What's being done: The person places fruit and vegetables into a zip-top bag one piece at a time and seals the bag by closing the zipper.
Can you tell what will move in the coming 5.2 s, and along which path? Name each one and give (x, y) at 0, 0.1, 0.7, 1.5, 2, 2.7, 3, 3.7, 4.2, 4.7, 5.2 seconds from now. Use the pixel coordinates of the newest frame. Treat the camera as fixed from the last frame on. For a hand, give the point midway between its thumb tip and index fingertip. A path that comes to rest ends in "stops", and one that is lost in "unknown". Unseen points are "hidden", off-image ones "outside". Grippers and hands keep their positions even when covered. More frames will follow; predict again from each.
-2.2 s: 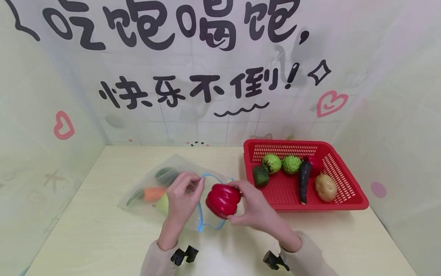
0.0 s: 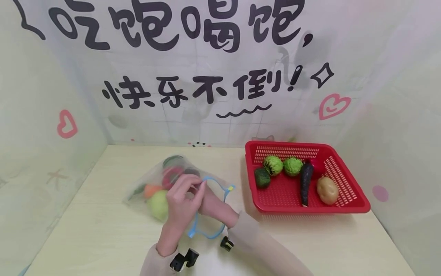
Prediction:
dark purple eggplant: (306, 182) (306, 182) (306, 182) (305, 183) (304, 183) (305, 183) (307, 183) (307, 174) (289, 175) (246, 194) (208, 206)

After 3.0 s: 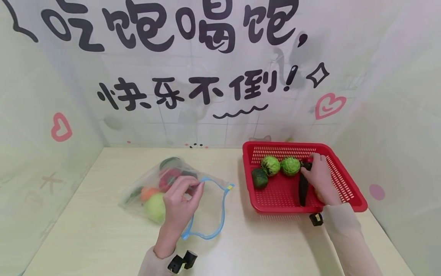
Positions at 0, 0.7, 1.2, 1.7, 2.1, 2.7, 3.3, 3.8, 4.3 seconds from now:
dark purple eggplant: (304, 182) (303, 173) (285, 174) (241, 193) (204, 206) (200, 207) (179, 202) (159, 197) (160, 190)
right hand: (299, 163) (304, 162) (295, 170) (251, 189) (205, 207) (189, 205) (193, 203) (181, 193) (184, 199)

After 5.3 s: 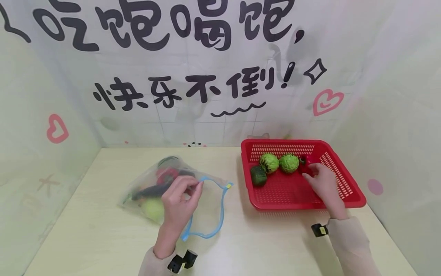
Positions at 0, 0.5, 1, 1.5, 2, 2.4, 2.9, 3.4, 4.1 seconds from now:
yellow-brown potato: (323, 186) (323, 186) (322, 187) (317, 179) (272, 176) (208, 218) (194, 204) stops
right hand: (298, 170) (315, 179) (315, 185) (308, 175) (266, 177) (202, 213) (184, 200) (184, 201) (240, 170)

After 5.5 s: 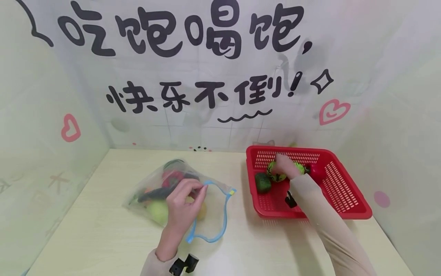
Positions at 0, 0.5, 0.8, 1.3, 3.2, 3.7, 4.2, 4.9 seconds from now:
bumpy green custard apple: (276, 171) (277, 162) (271, 164) (237, 202) (204, 184) stops
right hand: (267, 168) (267, 159) (264, 161) (229, 200) (193, 201) (243, 176) (275, 159) (281, 167)

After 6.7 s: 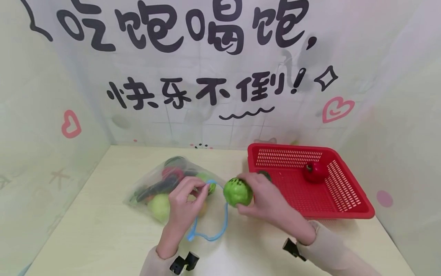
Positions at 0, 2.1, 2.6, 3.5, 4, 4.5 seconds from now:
bumpy green custard apple: (238, 192) (180, 187) stops
right hand: (231, 191) (187, 198) (213, 201) (254, 168) (251, 180) (258, 173)

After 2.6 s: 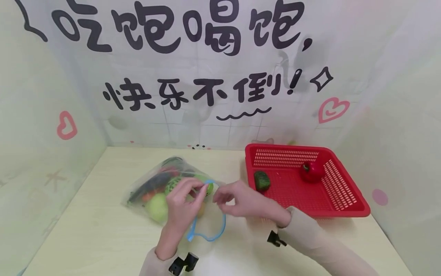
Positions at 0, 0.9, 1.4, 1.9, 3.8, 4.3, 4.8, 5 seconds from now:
right hand: (211, 202) (252, 168) (249, 180) (255, 173) unknown

